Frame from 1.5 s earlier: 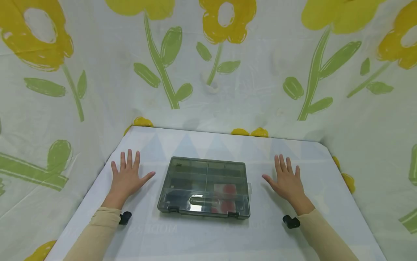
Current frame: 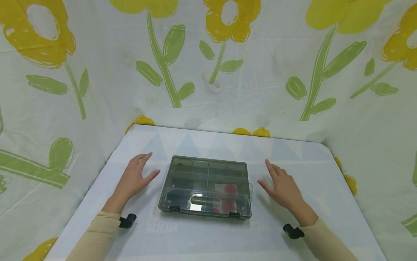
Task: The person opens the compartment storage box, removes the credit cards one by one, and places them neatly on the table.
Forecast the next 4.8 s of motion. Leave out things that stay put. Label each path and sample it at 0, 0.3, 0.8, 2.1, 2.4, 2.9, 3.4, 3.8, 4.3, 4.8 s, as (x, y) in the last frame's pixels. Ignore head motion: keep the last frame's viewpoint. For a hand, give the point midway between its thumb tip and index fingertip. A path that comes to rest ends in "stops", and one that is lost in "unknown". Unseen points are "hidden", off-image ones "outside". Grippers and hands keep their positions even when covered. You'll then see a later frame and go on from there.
left hand: (153, 163) (158, 169) (165, 176) (168, 191) stops
right hand: (262, 172) (256, 175) (249, 182) (230, 206) (230, 212) (231, 216) (232, 219) (233, 220) (233, 221) (230, 226)

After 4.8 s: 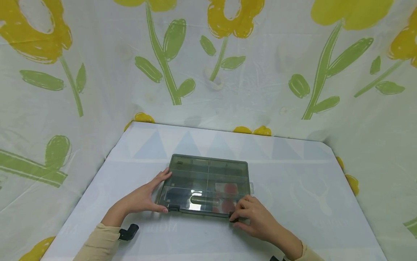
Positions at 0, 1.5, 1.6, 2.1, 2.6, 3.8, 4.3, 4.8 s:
right hand: (231, 226) (224, 216) (222, 216) (206, 212) (192, 209) (171, 212) stops

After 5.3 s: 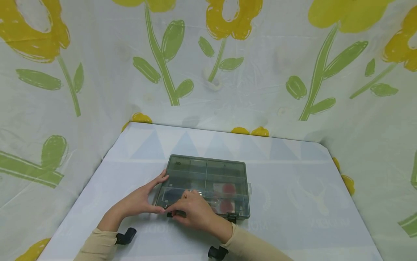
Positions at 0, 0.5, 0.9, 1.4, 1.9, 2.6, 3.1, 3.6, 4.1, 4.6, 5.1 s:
right hand: (168, 217) (167, 218) (170, 216) (182, 214) (193, 212) (214, 206) (229, 203) (241, 202) (242, 206) stops

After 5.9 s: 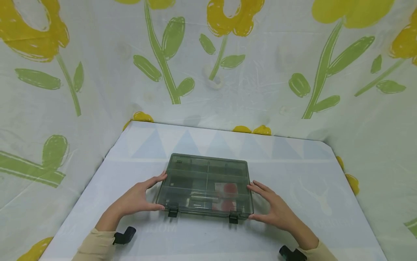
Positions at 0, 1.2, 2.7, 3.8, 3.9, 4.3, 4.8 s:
translucent gray compartment storage box: (207, 183) (207, 182) (206, 179) (207, 177) (206, 177) (207, 175) (207, 173)
left hand: (164, 192) (160, 177) (163, 139) (167, 135) (167, 135) (169, 136) (171, 141)
right hand: (247, 201) (255, 183) (258, 143) (255, 131) (254, 130) (255, 133) (249, 143)

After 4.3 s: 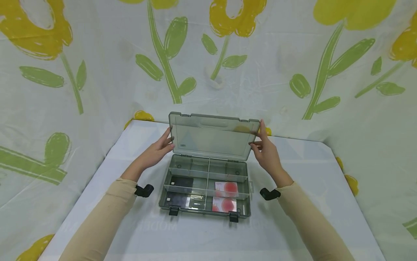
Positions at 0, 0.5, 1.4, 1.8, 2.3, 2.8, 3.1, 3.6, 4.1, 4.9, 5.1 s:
left hand: (170, 136) (172, 141) (174, 145) (175, 146) stops
right hand: (256, 133) (250, 142) (246, 147) (244, 149) (244, 152) (243, 155) (243, 155) (243, 155) (245, 158) (247, 163) (246, 164)

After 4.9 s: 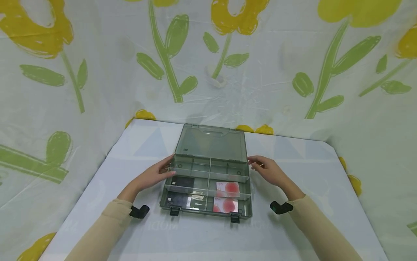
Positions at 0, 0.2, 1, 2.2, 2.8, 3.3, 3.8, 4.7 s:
red and white credit card: (228, 189) (228, 189) (228, 189) (228, 189) (227, 189) (220, 189) stops
left hand: (172, 164) (172, 169) (172, 176) unknown
right hand: (248, 162) (248, 164) (243, 176) (234, 189) (232, 187) (227, 188) (228, 186) (229, 184)

